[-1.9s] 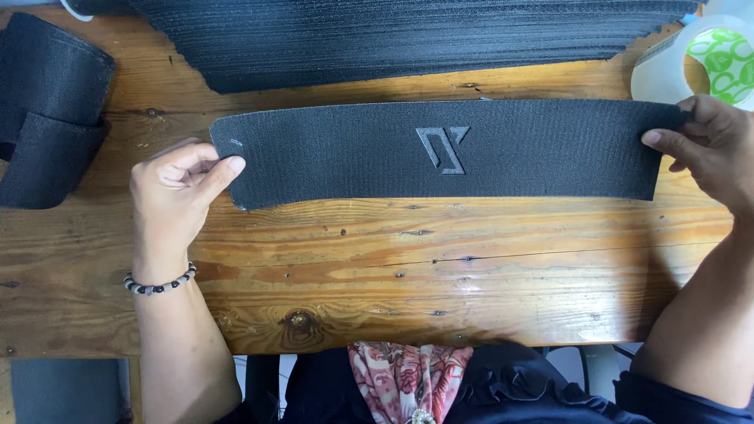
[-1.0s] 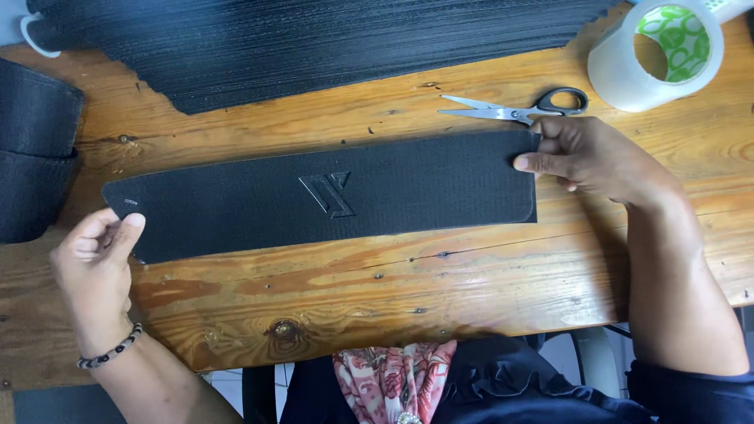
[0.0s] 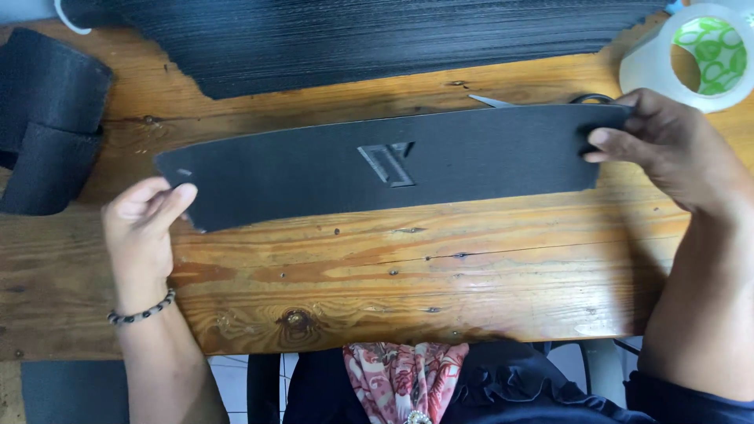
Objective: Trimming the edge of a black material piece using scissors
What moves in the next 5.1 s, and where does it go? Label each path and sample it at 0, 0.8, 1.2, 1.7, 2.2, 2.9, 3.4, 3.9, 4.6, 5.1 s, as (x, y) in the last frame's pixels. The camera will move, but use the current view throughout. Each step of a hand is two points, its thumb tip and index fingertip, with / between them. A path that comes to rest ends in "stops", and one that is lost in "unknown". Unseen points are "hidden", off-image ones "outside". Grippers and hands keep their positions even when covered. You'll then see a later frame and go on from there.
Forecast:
black fabric strip with embossed logo: (389, 164) (426, 161) (427, 162) (427, 161) (427, 156) (352, 210) (324, 218) (303, 234) (292, 231) (295, 229)
left hand: (192, 189)/(180, 196) (223, 183)/(219, 188) (225, 183)/(220, 194) (227, 182)/(207, 208) (223, 172)/(222, 168) (161, 223)/(150, 214) (144, 233)/(121, 211) (406, 187)/(400, 137) (451, 158)/(424, 173) (447, 157)/(431, 168)
right hand: (597, 138)/(606, 127) (638, 133)/(657, 121) (637, 132)/(657, 123) (637, 129)/(662, 119) (635, 126)/(658, 120) (534, 183)/(565, 176) (502, 188)/(523, 184) (481, 190)/(493, 173) (481, 197)/(499, 209) (481, 213)/(501, 226)

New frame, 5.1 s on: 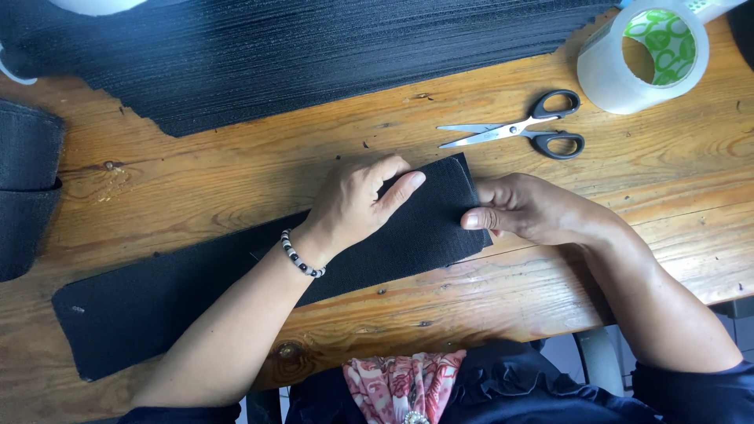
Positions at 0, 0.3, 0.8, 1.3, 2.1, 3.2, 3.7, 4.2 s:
black fabric strip with embossed logo: (276, 264) (276, 265) (278, 265) (279, 262) (273, 262) (267, 260) (261, 259) (256, 256)
left hand: (421, 174)/(406, 186) (428, 187)/(402, 188) (428, 176)/(406, 187) (418, 175)/(399, 181) (418, 182)/(387, 170) (406, 164)/(385, 149) (390, 159)/(371, 146) (384, 150)/(356, 155)
right hand: (462, 223)/(482, 234) (457, 216)/(478, 231) (457, 215)/(488, 230) (458, 199)/(486, 219) (446, 213)/(471, 216) (451, 199)/(453, 174) (565, 140)/(562, 102) (540, 152)/(551, 127)

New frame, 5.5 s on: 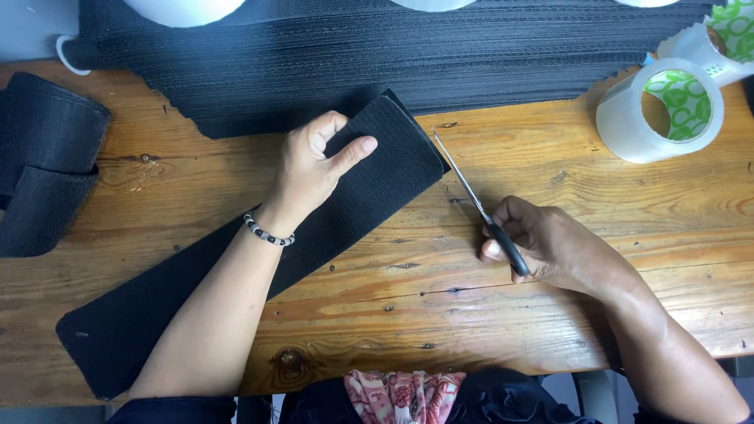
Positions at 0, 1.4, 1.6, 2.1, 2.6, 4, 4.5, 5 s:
right hand: (484, 256)/(498, 246) (469, 245)/(484, 241) (471, 245)/(484, 242) (468, 247)/(480, 243) (472, 241)/(483, 239) stops

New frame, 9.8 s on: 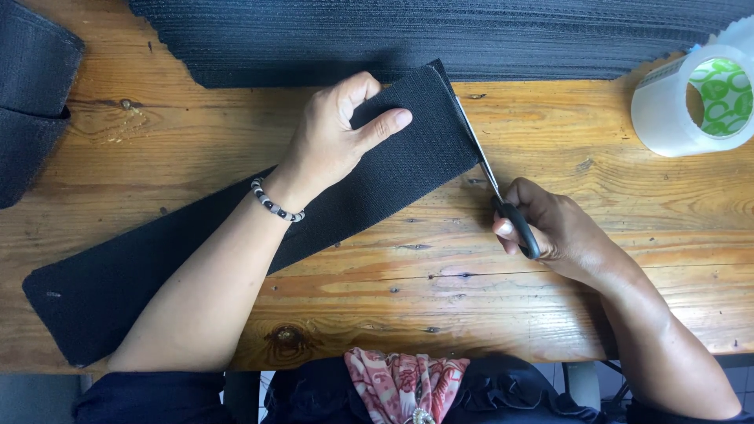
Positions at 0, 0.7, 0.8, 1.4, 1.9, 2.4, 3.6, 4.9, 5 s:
left hand: (406, 113)/(370, 120) (411, 121)/(380, 124) (411, 121)/(384, 124) (410, 118)/(384, 125) (415, 124)/(380, 127) (415, 122)/(382, 128) (418, 126)/(377, 129) stops

